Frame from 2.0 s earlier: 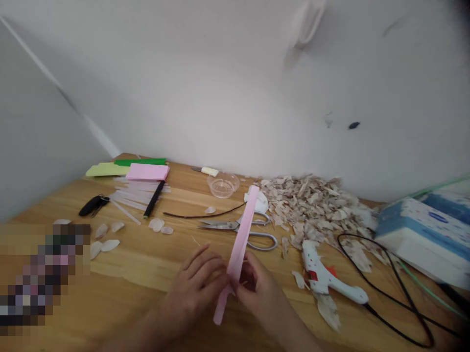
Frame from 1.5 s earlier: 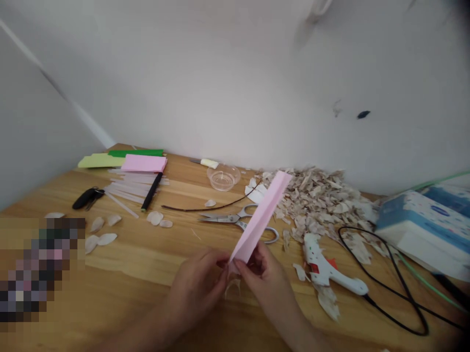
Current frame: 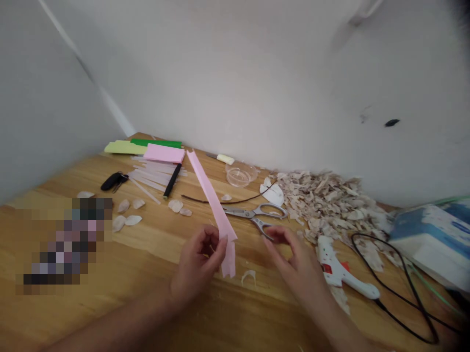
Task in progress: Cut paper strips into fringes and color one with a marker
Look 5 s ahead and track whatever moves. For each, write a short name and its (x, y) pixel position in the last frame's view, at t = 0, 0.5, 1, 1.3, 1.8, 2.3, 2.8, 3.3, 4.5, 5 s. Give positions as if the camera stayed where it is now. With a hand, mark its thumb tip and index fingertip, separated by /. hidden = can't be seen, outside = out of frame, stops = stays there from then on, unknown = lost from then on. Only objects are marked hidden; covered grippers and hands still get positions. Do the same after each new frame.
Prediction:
long pink paper strip: (217, 208) (221, 222) (227, 221) (226, 223) (226, 223) (224, 221) (226, 222) (227, 220) (226, 222) (221, 222)
left hand: (226, 238)/(221, 243) (232, 241)/(226, 241) (244, 249)/(237, 251) (243, 250)/(238, 254) (245, 250)/(237, 251) (239, 244)/(236, 248) (240, 247)/(236, 251) (245, 250)/(236, 245) (244, 251)/(241, 252) (243, 247)/(241, 253)
right hand: (267, 244)/(265, 233) (244, 262)/(246, 259) (245, 272)/(240, 254) (250, 266)/(242, 254) (253, 263)/(245, 258) (249, 266)/(242, 256) (248, 264)/(244, 260) (249, 263)/(243, 257) (248, 255)/(244, 258) (246, 255)/(244, 252)

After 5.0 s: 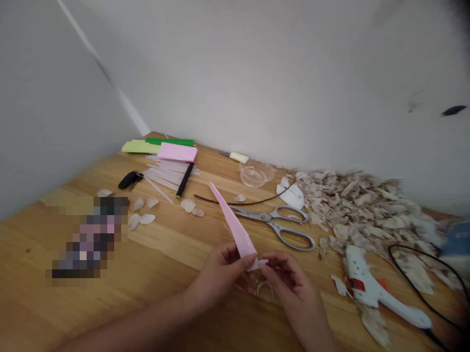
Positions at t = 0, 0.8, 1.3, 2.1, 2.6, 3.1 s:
long pink paper strip: (236, 226) (232, 227) (235, 229) (235, 232) (229, 225) (220, 211)
left hand: (261, 257)/(258, 262) (259, 254)/(253, 261) (262, 261)/(254, 262) (263, 266)/(256, 264) (254, 256)/(248, 254) (250, 252)/(239, 233)
right hand: (263, 264)/(261, 260) (265, 262)/(260, 265) (267, 262)/(263, 272) (269, 264)/(268, 256) (266, 264)/(262, 257) (275, 255)/(267, 256)

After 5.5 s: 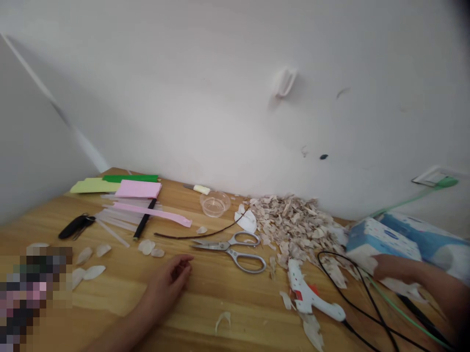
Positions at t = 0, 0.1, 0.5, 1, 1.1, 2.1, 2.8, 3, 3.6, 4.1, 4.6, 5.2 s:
white tissue sheet: (382, 272) (380, 268) (376, 258) (333, 236) (316, 228) (203, 313) (205, 312) (206, 312) (203, 311) (201, 311) (198, 308) (198, 308)
blue and white tissue pack: (383, 248) (383, 248) (376, 241) (376, 254) stops
left hand: (191, 267)/(193, 259) (191, 266)/(193, 259) (192, 265)/(194, 259) (197, 263)/(201, 252) (202, 272)/(209, 242) (174, 329)/(186, 334) (184, 322)/(186, 322) (186, 333)/(203, 316) outside/(225, 337) outside/(224, 337) outside/(224, 344) outside/(209, 319)
right hand: (371, 254)/(371, 255) (375, 261)/(375, 259) (377, 239)/(381, 243) unknown

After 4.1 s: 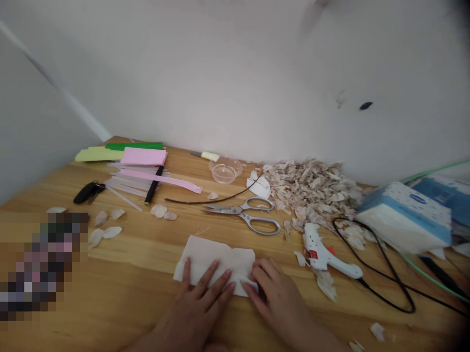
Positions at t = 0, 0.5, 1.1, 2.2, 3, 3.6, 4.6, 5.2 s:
white tissue sheet: (215, 265) (212, 263) (212, 263) (214, 271) (212, 267) (210, 266) (209, 272) (211, 270)
left hand: outside/(238, 286) (227, 347)/(238, 291) (222, 338)/(223, 272) (194, 292)/(190, 296) (192, 291)/(212, 280) outside/(226, 292) (217, 343)/(217, 288) (213, 336)/(219, 288)
right hand: (250, 281)/(249, 282) (226, 334)/(233, 275) (231, 327)/(236, 275) (238, 299)/(238, 306) (235, 288)/(237, 291) (234, 288)/(236, 289) (231, 280)/(235, 287) (237, 284)/(235, 290)

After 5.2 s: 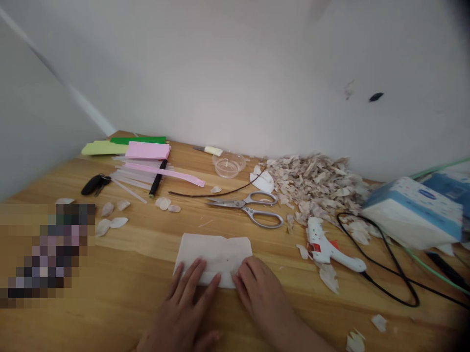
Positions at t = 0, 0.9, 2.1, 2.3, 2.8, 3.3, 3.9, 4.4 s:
left hand: (216, 321)/(222, 276) (221, 346)/(221, 278) (225, 346)/(234, 287) (222, 323)/(226, 279) (219, 286)/(218, 275) (212, 269)/(209, 274) (210, 264)/(207, 260) (208, 263)/(207, 257)
right hand: (240, 273)/(237, 280) (239, 274)/(237, 278) (248, 302)/(232, 289) (247, 297)/(233, 283) (250, 285)/(234, 272) (246, 270)/(234, 257) (244, 263)/(231, 251) (242, 260)/(227, 245)

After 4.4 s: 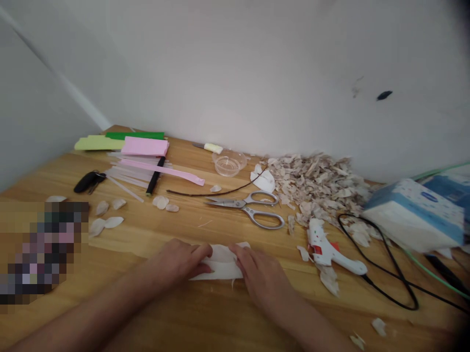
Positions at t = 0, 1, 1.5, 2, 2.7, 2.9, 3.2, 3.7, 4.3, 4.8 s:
white tissue sheet: (218, 262) (217, 254) (216, 255) (215, 254) (216, 255) (216, 256) (215, 256) (214, 255) (209, 245) (199, 240)
small curved whitish scrap: hidden (238, 281) (238, 281) (238, 281) (238, 281) (238, 281) (238, 281) (238, 281) (238, 281) (243, 249)
left hand: (207, 265)/(206, 259) (208, 252)/(207, 245) (208, 254)/(206, 248) (221, 293)/(234, 275) (210, 287)/(223, 253) (210, 296)/(223, 258) (220, 317)/(233, 264) (229, 345)/(240, 269) (226, 303)/(232, 250) (224, 288)/(224, 241)
right hand: (242, 262)/(227, 247) (241, 250)/(230, 238) (243, 258)/(227, 242) (243, 259)/(228, 245) (242, 260)/(231, 246) (242, 260)/(230, 245) (242, 260)/(229, 246) (248, 252)/(238, 242) (274, 238)/(265, 226) (261, 262)/(241, 250)

